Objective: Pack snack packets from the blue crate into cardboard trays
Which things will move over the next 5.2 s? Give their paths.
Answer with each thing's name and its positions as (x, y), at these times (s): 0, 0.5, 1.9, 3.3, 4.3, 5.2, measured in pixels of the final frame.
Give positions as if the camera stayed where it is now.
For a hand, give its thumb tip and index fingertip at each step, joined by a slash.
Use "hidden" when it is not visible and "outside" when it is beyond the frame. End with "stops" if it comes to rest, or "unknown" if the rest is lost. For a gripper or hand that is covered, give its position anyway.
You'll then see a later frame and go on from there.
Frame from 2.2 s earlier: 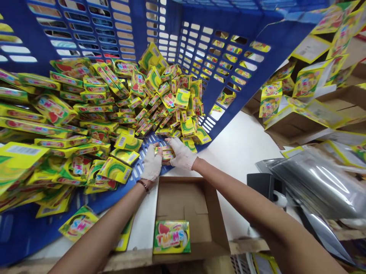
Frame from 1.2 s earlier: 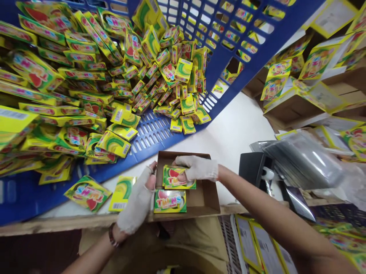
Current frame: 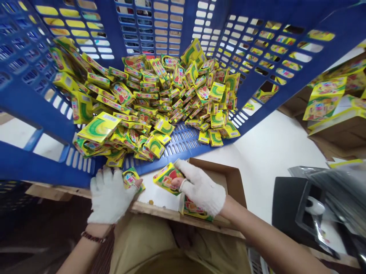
stack of yellow snack packets: (169, 179) (148, 196) (142, 189) (205, 173) hidden (200, 167)
left hand: (142, 179)/(128, 168) (150, 177)/(153, 165) (135, 177)/(135, 164) (213, 210)/(205, 187) stops
right hand: (172, 178)/(168, 172) (154, 199)/(155, 195) (151, 192)/(145, 178) (201, 165)/(202, 172) unknown

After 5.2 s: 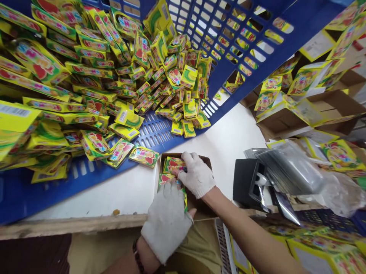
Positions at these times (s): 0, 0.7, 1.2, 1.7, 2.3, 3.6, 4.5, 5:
stack of yellow snack packets: (144, 156) (144, 156) (144, 156) (145, 157) (171, 177) (129, 162) (122, 192) (111, 202)
yellow snack packet: hidden hidden hidden hidden hidden (37, 223) (32, 238) hidden
left hand: (188, 206)/(180, 186) (188, 204)/(180, 189) (159, 177)/(158, 165) (146, 169)/(153, 157) (160, 185)/(158, 164) (116, 183)/(116, 167) (35, 246)/(34, 230) unknown
right hand: (175, 168)/(180, 159) (173, 170)/(168, 159) unknown

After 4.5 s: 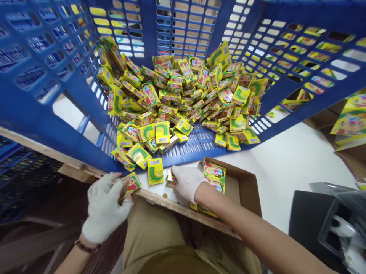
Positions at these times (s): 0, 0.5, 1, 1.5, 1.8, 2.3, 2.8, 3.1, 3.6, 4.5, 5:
stack of yellow snack packets: (172, 180) (178, 177) (216, 193) (223, 189) (252, 213) (242, 210) (250, 214) (241, 214) (230, 213) hidden hidden
stack of yellow snack packets: (155, 170) (155, 170) (155, 170) (155, 170) (155, 170) (155, 170) (155, 170) (155, 170) (155, 170) (169, 187) (167, 172)
right hand: (179, 183)/(174, 176) (187, 169)/(181, 164) (218, 200)/(213, 178) (224, 197)/(219, 179) (249, 215)/(239, 198) (239, 212)/(225, 202) (245, 214)/(228, 199) (244, 215)/(223, 201) (229, 219)/(222, 201) (183, 185)/(183, 185) (168, 178)/(170, 169)

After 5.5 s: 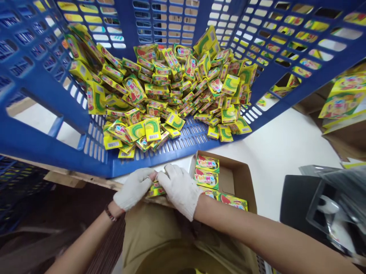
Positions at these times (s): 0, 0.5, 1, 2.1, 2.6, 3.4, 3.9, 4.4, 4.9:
stack of yellow snack packets: (157, 188) (155, 181) (163, 164) (219, 183) (222, 186) (226, 185) stops
stack of yellow snack packets: hidden hidden hidden hidden hidden hidden (158, 134) (195, 138) (202, 141)
yellow snack packet: hidden hidden hidden hidden hidden (183, 170) (183, 170) (186, 161) (179, 145)
left hand: (156, 173)/(157, 179) (142, 165)/(145, 156) (140, 162)/(149, 150) (222, 205)/(220, 192) (194, 163)/(193, 152) (156, 143)/(157, 139) (155, 141)/(156, 134) (182, 171)/(183, 161) (183, 149)/(182, 147)
right hand: (162, 189)/(158, 176) (158, 190)/(156, 170) (171, 175)/(171, 158) (217, 183)/(216, 175) (212, 176)/(212, 171) (174, 150)/(175, 139) (169, 152)/(169, 143) (196, 135)/(194, 133) (203, 139)/(208, 142)

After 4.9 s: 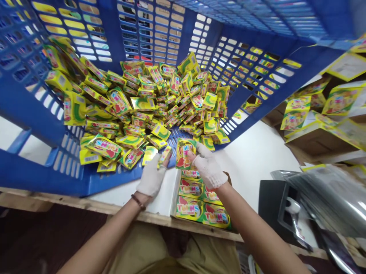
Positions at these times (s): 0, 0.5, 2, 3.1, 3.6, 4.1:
stack of yellow snack packets: (186, 153) (161, 187) (145, 158) (193, 186) (204, 183) (212, 181)
right hand: (186, 151)/(191, 154) (169, 185)/(165, 180) (145, 171)/(145, 150) (198, 190)/(196, 175) unknown

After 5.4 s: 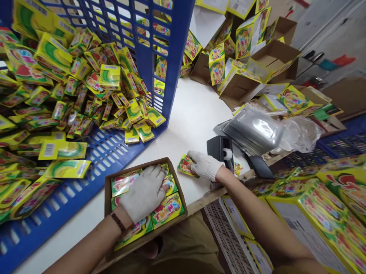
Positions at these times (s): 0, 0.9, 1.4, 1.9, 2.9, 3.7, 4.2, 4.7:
stack of yellow snack packets: (164, 171) (159, 173) (156, 175) (158, 169) (154, 175) stops
yellow snack packet: (188, 166) (185, 170) (184, 171) (183, 174) (157, 172) hidden hidden hidden
yellow snack packet: (144, 131) (144, 131) (144, 131) (144, 131) (144, 131) (144, 131) (141, 131) (146, 139)
left hand: (165, 183)/(165, 172) (173, 183)/(169, 175) (160, 203)/(162, 192) (167, 192)/(167, 185) (160, 208)/(159, 196) (176, 200)/(171, 173) (100, 175)/(113, 170) unknown
right hand: (189, 166)/(188, 163) (189, 173)/(186, 165) (164, 175)/(159, 167) (173, 162)/(166, 165) (164, 176)/(157, 169) (169, 161)/(162, 163) (135, 142)/(142, 128) (142, 142)/(147, 144)

